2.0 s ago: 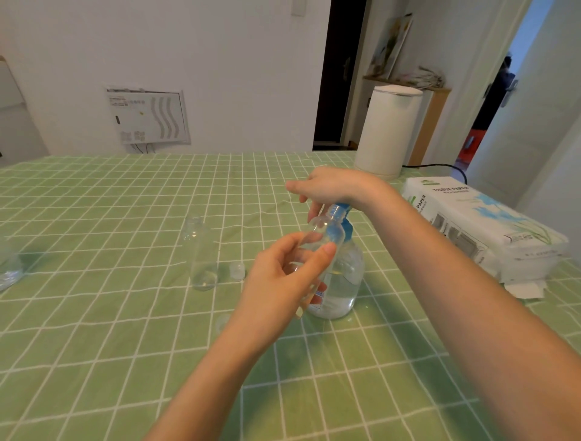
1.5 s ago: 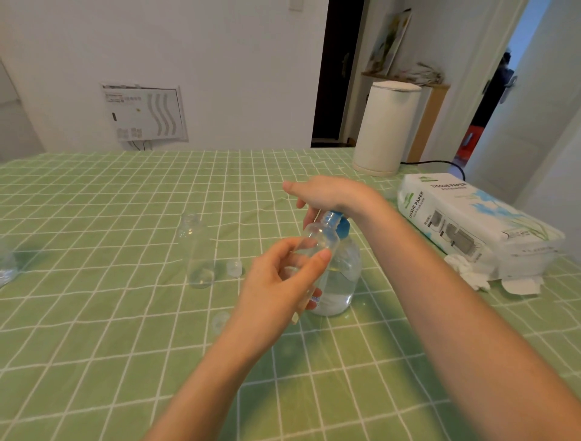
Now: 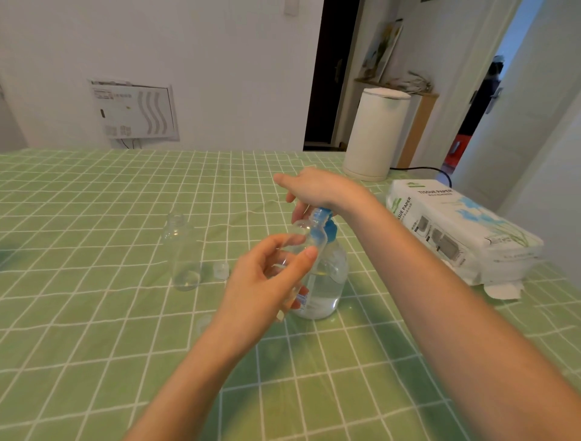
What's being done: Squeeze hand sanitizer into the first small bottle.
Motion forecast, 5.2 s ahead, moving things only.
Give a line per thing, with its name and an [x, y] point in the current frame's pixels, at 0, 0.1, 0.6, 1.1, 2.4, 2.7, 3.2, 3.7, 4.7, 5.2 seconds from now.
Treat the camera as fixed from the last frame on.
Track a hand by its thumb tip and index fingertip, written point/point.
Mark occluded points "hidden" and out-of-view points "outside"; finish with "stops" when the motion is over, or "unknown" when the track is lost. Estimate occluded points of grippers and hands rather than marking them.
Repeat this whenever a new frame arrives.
right hand: [275, 174]/[287, 200] [276, 177]/[286, 202] [271, 176]/[285, 203] [268, 185]/[283, 214] [278, 191]/[286, 198] [279, 196]/[286, 206] [273, 193]/[282, 204] [270, 200]/[283, 214] [267, 200]/[281, 215] [266, 186]/[281, 205]

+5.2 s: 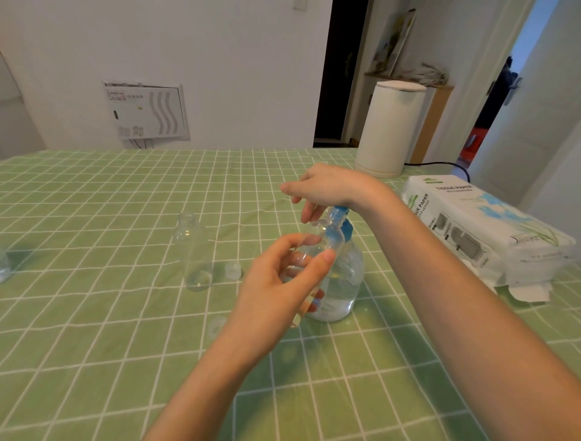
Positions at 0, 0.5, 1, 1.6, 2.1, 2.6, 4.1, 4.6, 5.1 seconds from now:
small clear plastic bottle: [316, 260] [313, 269] [315, 261] [314, 258] [314, 268] [315, 259] [314, 268] [313, 264] [313, 273]
right hand: [278, 185]/[293, 204] [279, 194]/[292, 212] [279, 187]/[293, 205] [278, 183]/[296, 197] [279, 183]/[291, 212] [277, 173]/[291, 202] [278, 178]/[291, 208] [280, 170]/[294, 193] [277, 182]/[290, 211]

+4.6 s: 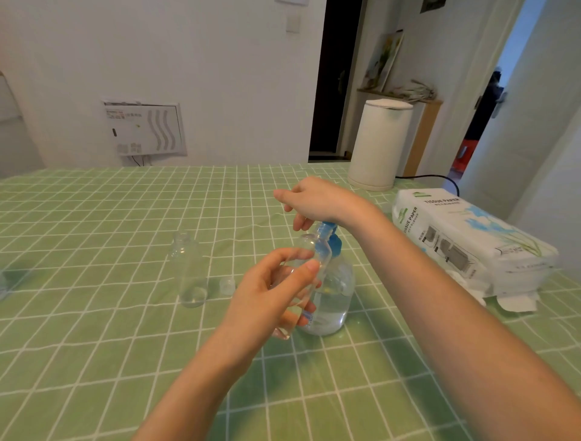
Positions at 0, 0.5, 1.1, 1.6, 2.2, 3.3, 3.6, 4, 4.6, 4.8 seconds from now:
right hand: [272, 188]/[286, 209] [270, 200]/[283, 226] [269, 195]/[283, 218] [270, 202]/[284, 222] [270, 210]/[284, 229] [275, 214]/[285, 228] [274, 210]/[284, 225] [274, 205]/[282, 219] stops

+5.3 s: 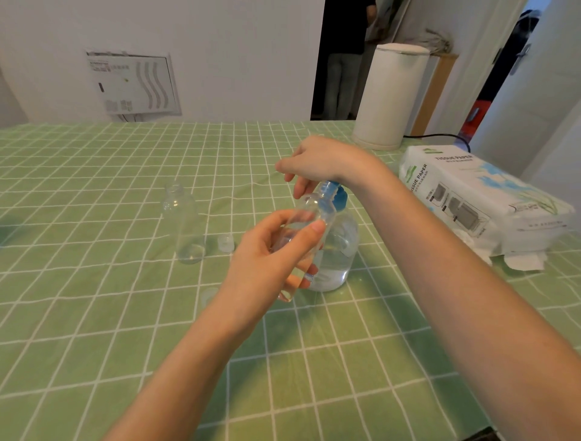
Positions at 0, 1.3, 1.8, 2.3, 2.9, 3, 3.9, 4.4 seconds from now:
right hand: [275, 165]/[284, 182] [274, 158]/[284, 170] [277, 169]/[284, 182] [276, 161]/[285, 171] [277, 168]/[284, 183] [278, 166]/[284, 181] [277, 168]/[283, 182] [276, 159]/[282, 173]

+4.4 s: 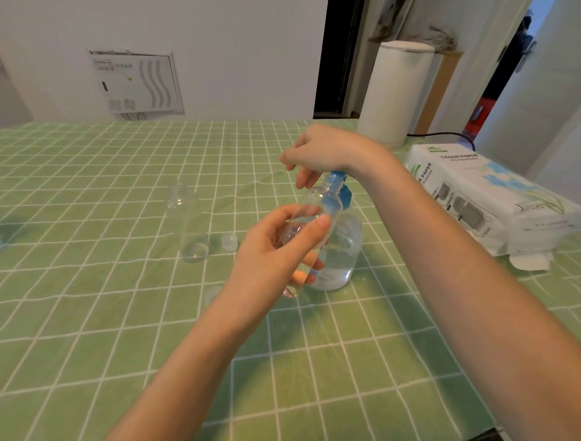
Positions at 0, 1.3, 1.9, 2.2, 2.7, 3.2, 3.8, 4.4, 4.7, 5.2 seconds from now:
right hand: [280, 158]/[286, 171] [281, 166]/[289, 180] [284, 156]/[289, 168] [282, 164]/[289, 179] [283, 156]/[289, 166] [281, 166]/[286, 180] [282, 163]/[287, 177] [283, 160]/[287, 172] [286, 168]/[287, 182] [286, 156]/[290, 167]

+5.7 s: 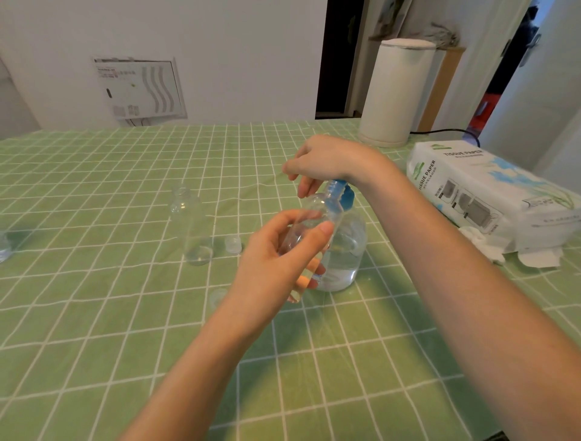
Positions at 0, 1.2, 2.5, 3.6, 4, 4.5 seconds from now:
right hand: [283, 169]/[289, 181] [280, 167]/[290, 175] [281, 145]/[289, 166] [276, 145]/[290, 182] [279, 156]/[290, 193] [277, 150]/[291, 186]

